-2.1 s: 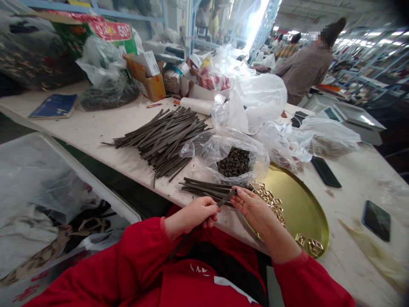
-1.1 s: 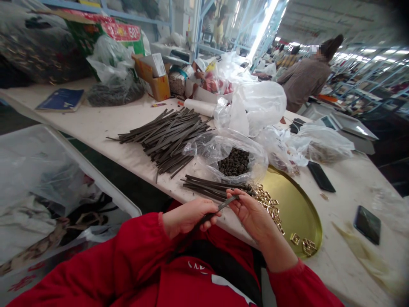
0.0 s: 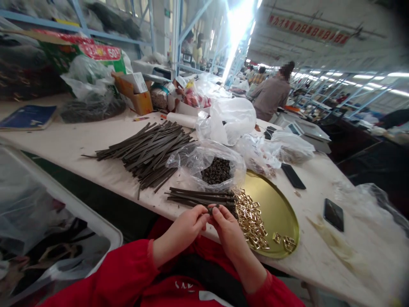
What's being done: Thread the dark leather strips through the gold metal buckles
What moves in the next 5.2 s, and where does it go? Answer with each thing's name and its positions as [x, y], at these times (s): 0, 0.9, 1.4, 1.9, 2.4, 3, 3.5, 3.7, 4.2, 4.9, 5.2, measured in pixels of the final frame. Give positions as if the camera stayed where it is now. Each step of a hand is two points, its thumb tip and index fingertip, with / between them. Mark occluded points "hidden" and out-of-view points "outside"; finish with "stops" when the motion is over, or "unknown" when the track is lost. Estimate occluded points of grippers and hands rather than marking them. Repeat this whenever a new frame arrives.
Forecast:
dark leather strip: [210, 211] [215, 201] [216, 207] [210, 209] [210, 211] [218, 212] [215, 212] [217, 215] [216, 215] [213, 211] [212, 213]
left hand: [208, 216]/[209, 222] [215, 204]/[214, 212] [215, 209]/[213, 216] [211, 214]/[207, 222] [209, 217]/[207, 224] [216, 216]/[216, 222] [215, 217]/[214, 221] [216, 219]/[215, 224] [214, 221]/[215, 225] [219, 215]/[216, 221] [217, 217]/[213, 223]
right hand: [215, 208]/[212, 205] [248, 192]/[246, 192] [241, 200]/[243, 203] [245, 202]/[243, 202] [252, 208]/[253, 210] [250, 237]/[248, 240] [274, 223]/[272, 224] [282, 236]/[281, 239] [270, 205]/[267, 208] [220, 223]/[220, 228] [219, 222]/[218, 229]

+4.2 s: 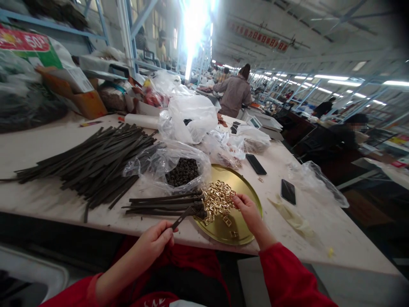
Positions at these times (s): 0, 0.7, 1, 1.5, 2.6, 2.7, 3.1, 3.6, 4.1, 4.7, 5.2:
dark leather strip: [178, 222] [172, 219] [171, 221] [171, 225] [180, 231] [177, 229] [177, 223] [173, 224] [174, 225] [169, 229] [171, 234]
gold metal buckle: hidden [180, 227] [179, 225] [179, 233] [179, 239] [179, 239] [176, 240] [179, 233] [177, 238] [183, 224] [175, 237]
left hand: [175, 229]/[178, 233] [178, 222]/[175, 230] [176, 225]/[173, 233] [175, 232]/[174, 237] [177, 238]/[180, 238] [176, 236]/[180, 234] [177, 233]/[173, 240] [175, 234]/[176, 235] [174, 232]/[174, 240] [166, 235]/[174, 235] [175, 238]/[175, 240]
right hand: [232, 198]/[231, 201] [178, 231]/[180, 237] [175, 231]/[178, 238] [177, 232]/[178, 230] [182, 230]/[177, 236] [180, 234]/[179, 234] [173, 244]/[175, 236] [178, 238]/[179, 225] [178, 235]/[179, 229] [184, 227]/[185, 218] [177, 231]/[177, 232]

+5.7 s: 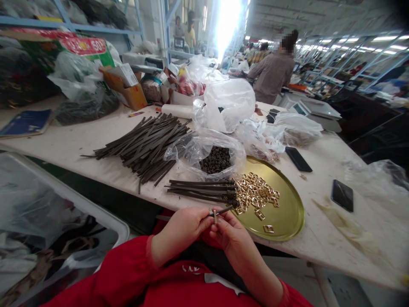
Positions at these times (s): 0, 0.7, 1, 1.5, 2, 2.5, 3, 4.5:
left hand: [214, 219]/[214, 223] [211, 215]/[209, 223] [211, 215]/[210, 222] [211, 218]/[211, 224] [213, 219]/[212, 225] [215, 219]/[214, 226] [216, 219]/[214, 232] [218, 216]/[216, 230]

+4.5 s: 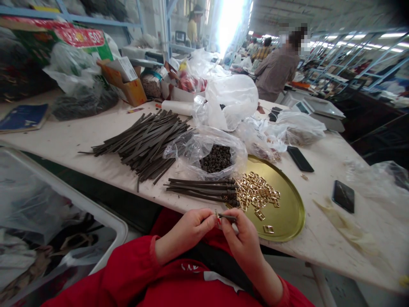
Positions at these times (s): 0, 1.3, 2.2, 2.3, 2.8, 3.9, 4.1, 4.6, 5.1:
dark leather strip: [217, 217] [214, 218] [212, 220] [212, 218] [213, 222] [202, 192] [203, 185] [209, 188] [187, 185]
gold metal buckle: [217, 217] [217, 220] [216, 220] [216, 219] [217, 223] hidden hidden hidden [189, 185]
small dark leather loop: hidden hidden hidden hidden hidden hidden [215, 167] [216, 187] [209, 191]
left hand: [218, 217]/[215, 231] [213, 222]/[211, 233] [211, 224]/[214, 231] [210, 223]/[213, 231] [216, 226]/[225, 209] [204, 194]/[203, 200] [203, 187]/[204, 191] [208, 193]/[209, 196] [190, 184]/[190, 189]
right hand: [222, 221]/[220, 219] [218, 223]/[223, 221] [222, 227]/[214, 215] [223, 225]/[215, 214] [221, 220]/[220, 210] [218, 161]/[217, 162] [214, 165]/[214, 167] [215, 185]/[217, 187] [210, 193]/[208, 194]

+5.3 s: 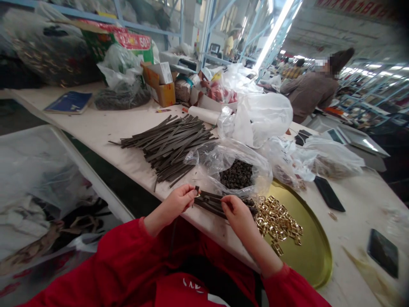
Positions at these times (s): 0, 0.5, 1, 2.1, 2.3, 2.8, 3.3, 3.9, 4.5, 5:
dark leather strip: [196, 190] [196, 199] [213, 208] [225, 219] [223, 218] [223, 222] [226, 216] [222, 231] [222, 238] [227, 245]
gold metal buckle: [197, 192] hidden hidden hidden hidden hidden hidden hidden [243, 240] [246, 248]
small dark leather loop: [222, 200] [206, 198] [221, 210] [229, 220] [225, 219] [225, 223] [227, 218] [224, 230] [229, 239] [231, 248]
left hand: [200, 191]/[200, 195] [196, 201]/[196, 205] [212, 211]/[214, 214] [223, 222]/[224, 229] [221, 223]/[223, 229] [221, 227]/[221, 229] [222, 222]/[227, 214] [225, 231]/[229, 211] [227, 244]/[228, 243] [228, 252]/[229, 252]
right hand: [225, 204]/[221, 203] [208, 200]/[208, 201] [222, 210]/[223, 212] [233, 214]/[229, 221] [227, 221]/[225, 219] [224, 226]/[224, 229] [226, 220]/[227, 223] [227, 231]/[220, 222] [234, 239]/[233, 234] [234, 242]/[235, 248]

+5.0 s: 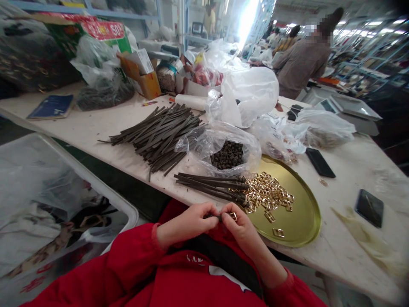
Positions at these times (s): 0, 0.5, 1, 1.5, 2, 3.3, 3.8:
dark leather strip: [216, 217] [214, 217] [216, 226] [218, 230] [218, 228] [215, 233] [216, 226]
gold metal buckle: [233, 217] [231, 216] [231, 227] [230, 229] [229, 230] hidden [227, 228]
small dark leather loop: [220, 218] [217, 216] [217, 226] [222, 230] [223, 229] [218, 234] [221, 227]
left hand: [217, 221]/[218, 221] [216, 218]/[216, 217] [215, 227]/[219, 224] [218, 236]/[218, 238] [218, 232]/[214, 238] [215, 236]/[213, 245] [212, 227]/[212, 238]
right hand: [222, 213]/[224, 218] [220, 215]/[223, 218] [221, 226]/[220, 228] [226, 225]/[224, 231] [231, 225]/[219, 223] [223, 238]/[215, 230] [230, 222]/[220, 220]

